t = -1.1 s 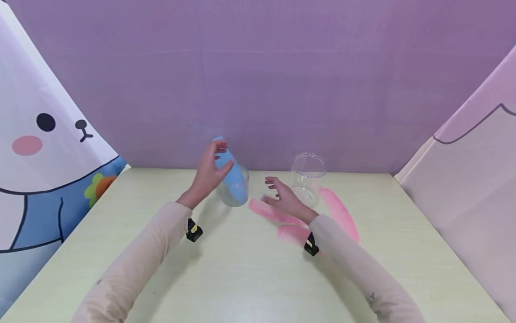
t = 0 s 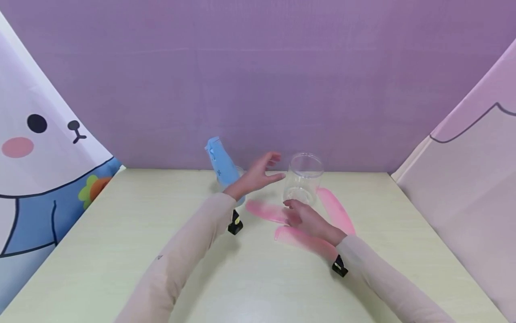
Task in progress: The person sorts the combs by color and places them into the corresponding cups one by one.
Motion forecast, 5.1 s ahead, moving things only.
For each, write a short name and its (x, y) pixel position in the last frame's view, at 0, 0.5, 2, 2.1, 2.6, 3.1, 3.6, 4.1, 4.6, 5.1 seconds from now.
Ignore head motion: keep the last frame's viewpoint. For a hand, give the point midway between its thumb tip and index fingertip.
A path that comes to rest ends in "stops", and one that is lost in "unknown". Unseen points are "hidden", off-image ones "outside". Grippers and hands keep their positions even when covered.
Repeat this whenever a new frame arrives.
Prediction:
pink comb: (277, 214) (277, 214) (278, 215) (278, 215) (278, 215) (280, 216) (283, 217) (284, 218) (287, 216) (296, 214)
left hand: (282, 165) (293, 163) (298, 166) stops
right hand: (283, 213) (286, 215) (285, 216) (284, 217) (283, 217) (286, 217) (288, 216) (291, 212) (297, 209) (309, 207)

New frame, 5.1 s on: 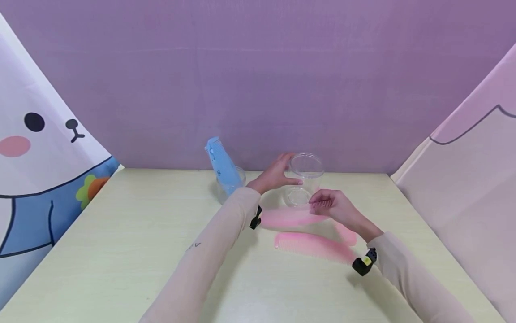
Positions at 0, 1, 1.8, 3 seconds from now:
pink comb: (296, 215) (338, 195) (360, 159) (341, 138)
right hand: (309, 208) (350, 182) (370, 144) (349, 119)

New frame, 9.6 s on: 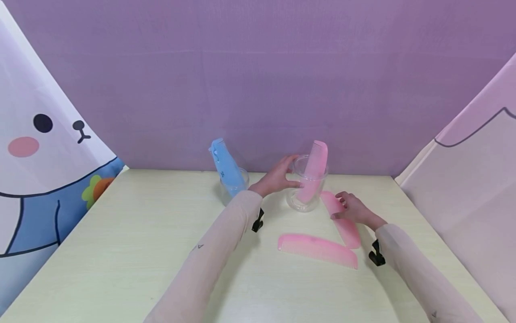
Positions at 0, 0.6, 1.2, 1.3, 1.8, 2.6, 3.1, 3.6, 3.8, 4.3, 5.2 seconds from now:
pink comb: (342, 220) (342, 219) (345, 206) (347, 203) (355, 174) (360, 142) (349, 131) (330, 140) (323, 150) (317, 161) (309, 168)
right hand: (333, 207) (335, 203) (346, 187) (349, 183) (363, 159) (372, 128) (361, 119) (339, 133) (333, 139) (326, 150) (315, 156)

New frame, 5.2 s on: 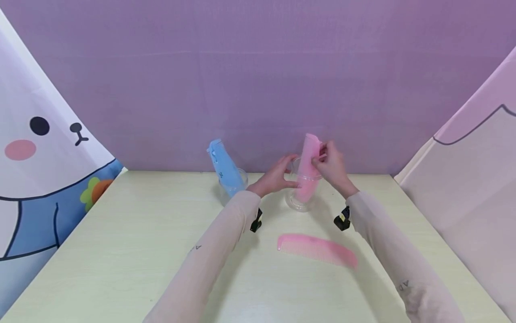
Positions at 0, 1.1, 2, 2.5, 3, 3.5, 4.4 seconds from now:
right hand: (315, 155) (312, 155) (316, 150) (319, 150) (327, 150) (324, 173) (306, 223)

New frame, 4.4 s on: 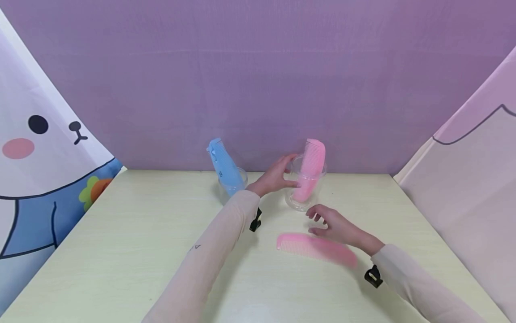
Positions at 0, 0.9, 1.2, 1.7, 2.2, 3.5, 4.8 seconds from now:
pink comb: (317, 248) (317, 248) (317, 248) (318, 249) (320, 250) (344, 193) (351, 127)
right hand: (307, 224) (303, 245) (304, 246) (305, 245) (308, 239) (340, 180) (362, 116)

